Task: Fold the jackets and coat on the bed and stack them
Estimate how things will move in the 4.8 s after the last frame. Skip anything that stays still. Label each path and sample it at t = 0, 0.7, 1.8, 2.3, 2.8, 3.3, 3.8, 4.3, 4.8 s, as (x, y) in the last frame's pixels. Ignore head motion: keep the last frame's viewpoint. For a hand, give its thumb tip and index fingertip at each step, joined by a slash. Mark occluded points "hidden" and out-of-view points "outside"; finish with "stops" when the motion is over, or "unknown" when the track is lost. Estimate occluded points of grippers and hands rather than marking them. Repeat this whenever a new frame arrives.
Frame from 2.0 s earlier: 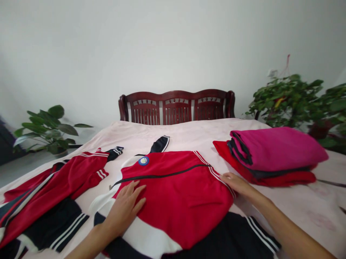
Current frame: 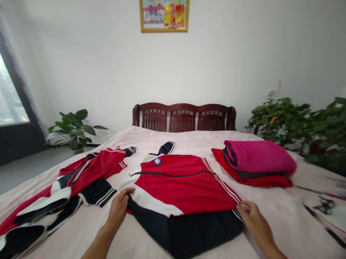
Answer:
red, white and navy zip jacket with round blue badge: (180, 191) (178, 191) (174, 181) (180, 188) (182, 188) (181, 188) stops
left hand: (128, 195)/(134, 189) (124, 201)/(134, 190) (131, 190)/(133, 188) (124, 181)/(124, 179) (148, 169)/(146, 170) (142, 170)/(142, 168) (150, 174)/(153, 168) (154, 189)/(156, 179) (155, 188)/(157, 179)
right hand: (238, 202)/(241, 199) (231, 229)/(220, 216) (223, 191)/(225, 187) (241, 194)/(241, 196) (240, 194)/(239, 195) (240, 193)/(239, 196) (237, 194)/(239, 194) (247, 197)/(246, 197) (190, 167)/(191, 161)

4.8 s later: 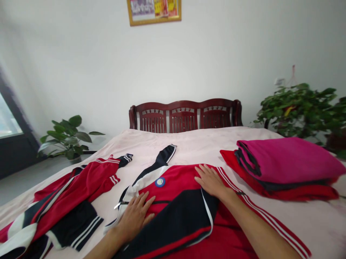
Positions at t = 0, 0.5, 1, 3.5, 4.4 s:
red, white and navy zip jacket with round blue badge: (187, 213) (186, 209) (187, 208) (187, 204) (185, 207)
left hand: (153, 213)/(155, 198) (149, 171)/(146, 173) (169, 175)/(167, 184) (138, 174)/(137, 175) (125, 194)/(123, 203)
right hand: (197, 179)/(198, 170) (199, 180)/(200, 174) (200, 179)/(201, 176) unknown

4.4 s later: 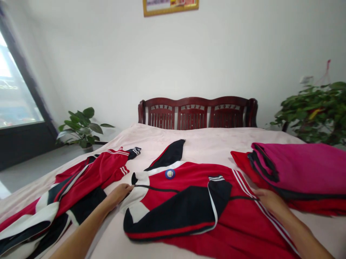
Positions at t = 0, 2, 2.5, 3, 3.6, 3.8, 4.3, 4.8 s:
red, white and navy zip jacket with round blue badge: (192, 204) (197, 204) (196, 207) (196, 207) (197, 209) (196, 208) (198, 221) (198, 225)
left hand: (135, 185)/(132, 193) (128, 198)/(130, 193) (142, 216)/(147, 204) (151, 242)/(153, 216) (145, 253)/(151, 242) (144, 252)/(148, 252) outside/(150, 255) outside

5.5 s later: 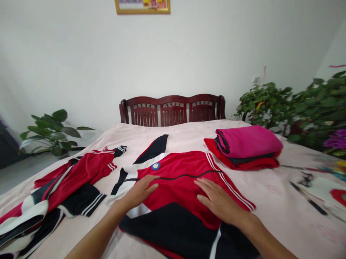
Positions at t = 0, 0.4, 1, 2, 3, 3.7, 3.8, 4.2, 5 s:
red, white and navy zip jacket with round blue badge: (178, 196) (178, 196) (178, 196) (178, 179) stops
left hand: (157, 186)/(161, 179) (146, 196)/(149, 183) (120, 239)/(131, 221) (132, 187)/(135, 189) (126, 191)/(131, 189) (121, 201)/(127, 200) (121, 203)/(128, 201) (157, 184)/(163, 183) (150, 190)/(151, 180)
right hand: (201, 198)/(196, 184) (214, 193)/(210, 182) (246, 257)/(225, 227) (220, 181)/(215, 178) (220, 155)/(217, 152) (239, 202)/(228, 199) (240, 202)/(227, 197) (212, 185)/(209, 177) (220, 187)/(219, 179)

